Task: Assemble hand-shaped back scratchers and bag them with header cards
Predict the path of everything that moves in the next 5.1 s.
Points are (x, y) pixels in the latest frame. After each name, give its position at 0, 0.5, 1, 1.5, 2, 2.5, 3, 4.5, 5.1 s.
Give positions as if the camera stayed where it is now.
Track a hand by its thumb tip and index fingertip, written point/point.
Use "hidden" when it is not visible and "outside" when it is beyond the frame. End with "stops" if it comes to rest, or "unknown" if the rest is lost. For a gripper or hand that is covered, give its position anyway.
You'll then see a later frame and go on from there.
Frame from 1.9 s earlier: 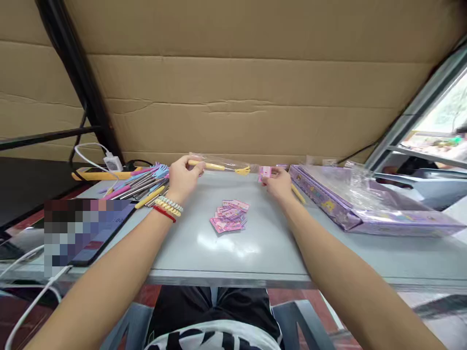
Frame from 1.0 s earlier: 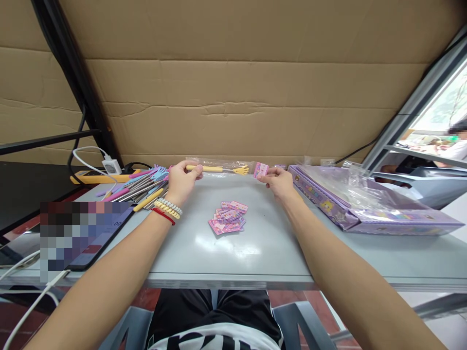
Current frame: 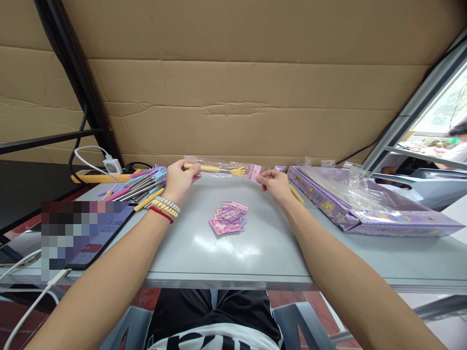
yellow back scratcher in clear bag: (217, 169) (218, 170) (222, 171) (221, 171) (219, 171) (231, 176) (241, 174) (254, 169) (276, 184)
pink header card: (254, 172) (255, 176) (255, 178) (255, 178) (255, 177) (264, 175) (267, 151) (246, 145) (270, 167)
left hand: (201, 166)/(198, 164) (200, 166)/(197, 164) (205, 167)/(202, 166) (205, 167)/(201, 166) (203, 166)/(199, 165) (212, 177)/(207, 177) (224, 198)/(218, 198) (237, 199)/(238, 190) (221, 190)/(218, 190)
right hand: (255, 178)/(260, 179) (260, 177)/(256, 177) (261, 181)/(259, 181) (261, 177)/(258, 175) (258, 174)/(255, 176) (264, 174)/(264, 176) (281, 155)/(273, 166) (254, 187)/(265, 191) (276, 195)/(279, 194)

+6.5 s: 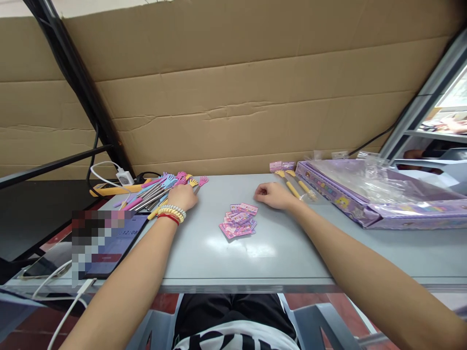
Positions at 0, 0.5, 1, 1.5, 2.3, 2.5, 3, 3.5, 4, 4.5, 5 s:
pink telescopic back scratcher: (198, 188) (218, 186) (249, 187) (257, 199) (261, 190) (262, 190) (267, 182) (310, 167) (307, 169) (261, 187) (262, 189)
left hand: (193, 196)/(189, 194) (205, 193)/(204, 192) (233, 196)/(237, 193) (227, 205)/(226, 207) (227, 207)/(224, 206) (227, 208)/(224, 206) (228, 209)/(224, 206) (228, 210)/(224, 206) (229, 210)/(224, 206) (192, 187)/(188, 184) (181, 187)/(170, 185)
right hand: (257, 197)/(257, 199) (253, 198)/(253, 198) (242, 201)/(235, 189) (248, 209)/(258, 199) (254, 196)/(261, 194) (252, 196)/(261, 194) (257, 187)/(262, 182) (291, 170)/(303, 164) (289, 172)/(299, 164) (253, 190)/(258, 190) (255, 191)/(260, 192)

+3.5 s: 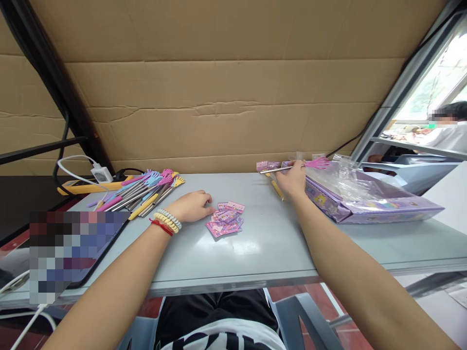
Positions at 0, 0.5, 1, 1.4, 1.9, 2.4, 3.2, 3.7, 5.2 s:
pink telescopic back scratcher: (293, 167) (291, 168) (249, 185) (250, 186) (247, 187) (246, 188) (244, 180) (243, 182) (240, 188)
left hand: (216, 209)/(211, 205) (216, 209)/(211, 205) (179, 185)/(174, 182) (166, 185)/(155, 183) (122, 189)/(106, 194) (147, 180)/(143, 182) (215, 191)/(212, 193) (216, 183)/(215, 186) (214, 198)/(215, 188)
right hand: (276, 170)/(286, 165) (274, 172)/(284, 164) (240, 189)/(245, 189) (242, 190)/(246, 191) (240, 192)/(244, 193) (239, 192)/(243, 192) (240, 181)/(247, 183) (237, 181)/(244, 188) (236, 188)/(243, 193)

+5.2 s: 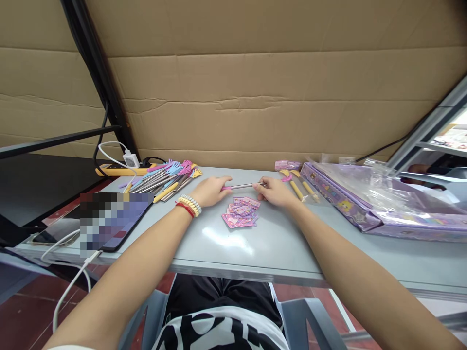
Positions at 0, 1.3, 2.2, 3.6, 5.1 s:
pink handle grip: (225, 189) (231, 184) (236, 192) (230, 188) hidden
left hand: (230, 191)/(231, 182) (232, 187)/(227, 191) (240, 193)/(236, 199) (231, 190)/(226, 190) (233, 201)/(232, 202)

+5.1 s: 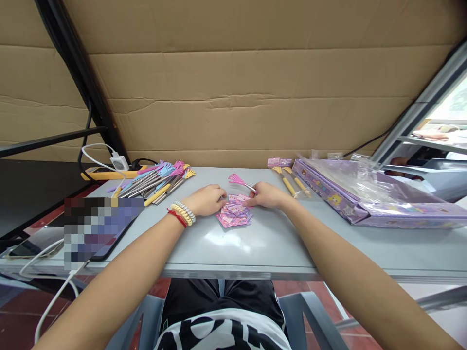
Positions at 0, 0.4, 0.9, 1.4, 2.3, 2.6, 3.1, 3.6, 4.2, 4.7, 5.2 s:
pink telescopic back scratcher: (253, 191) (253, 191) (250, 186) (249, 183) (250, 186) (251, 183) (260, 176) (253, 180) (251, 183) stops
pink header card: (243, 199) (246, 198) (239, 193) (236, 196) (232, 194) (231, 184) (219, 187) (224, 200) stops
left hand: (226, 200)/(226, 201) (224, 198)/(228, 198) (235, 203)/(239, 187) (233, 197)/(230, 200) (233, 194)/(236, 195) (232, 185)/(227, 192) (221, 188)/(222, 186) (227, 197)/(222, 195) (229, 194)/(214, 201) (223, 191)/(214, 199) (183, 181)/(172, 182)
right hand: (243, 206)/(255, 201) (243, 206)/(256, 201) (237, 201)/(245, 199) (234, 194)/(247, 196) (236, 197)/(237, 198) (238, 186)/(241, 196) (248, 169)/(257, 183) (242, 183)/(256, 189) (243, 188)/(254, 190) stops

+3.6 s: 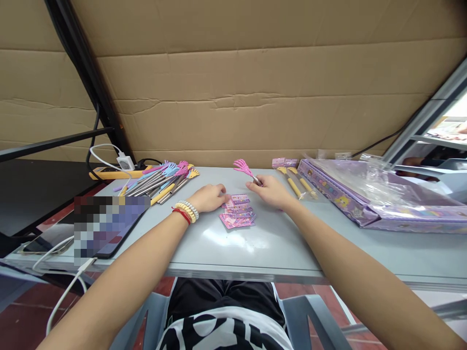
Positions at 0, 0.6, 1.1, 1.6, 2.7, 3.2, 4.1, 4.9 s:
pink telescopic back scratcher: (257, 180) (255, 183) (256, 182) (255, 185) (253, 188) (251, 188) (254, 179) (245, 179)
left hand: (230, 198)/(226, 195) (233, 195)/(218, 202) (226, 192)/(218, 199) (186, 180)/(176, 182) (178, 182)/(173, 180) (189, 176)/(189, 175) (229, 192)/(225, 193) (237, 183)/(239, 183)
right hand: (246, 183)/(260, 189) (247, 188)/(258, 191) (248, 187)/(259, 189) (248, 189)/(260, 192) (245, 189)/(255, 195) (246, 190)/(253, 198) (251, 177)/(258, 188) (251, 170)/(251, 176)

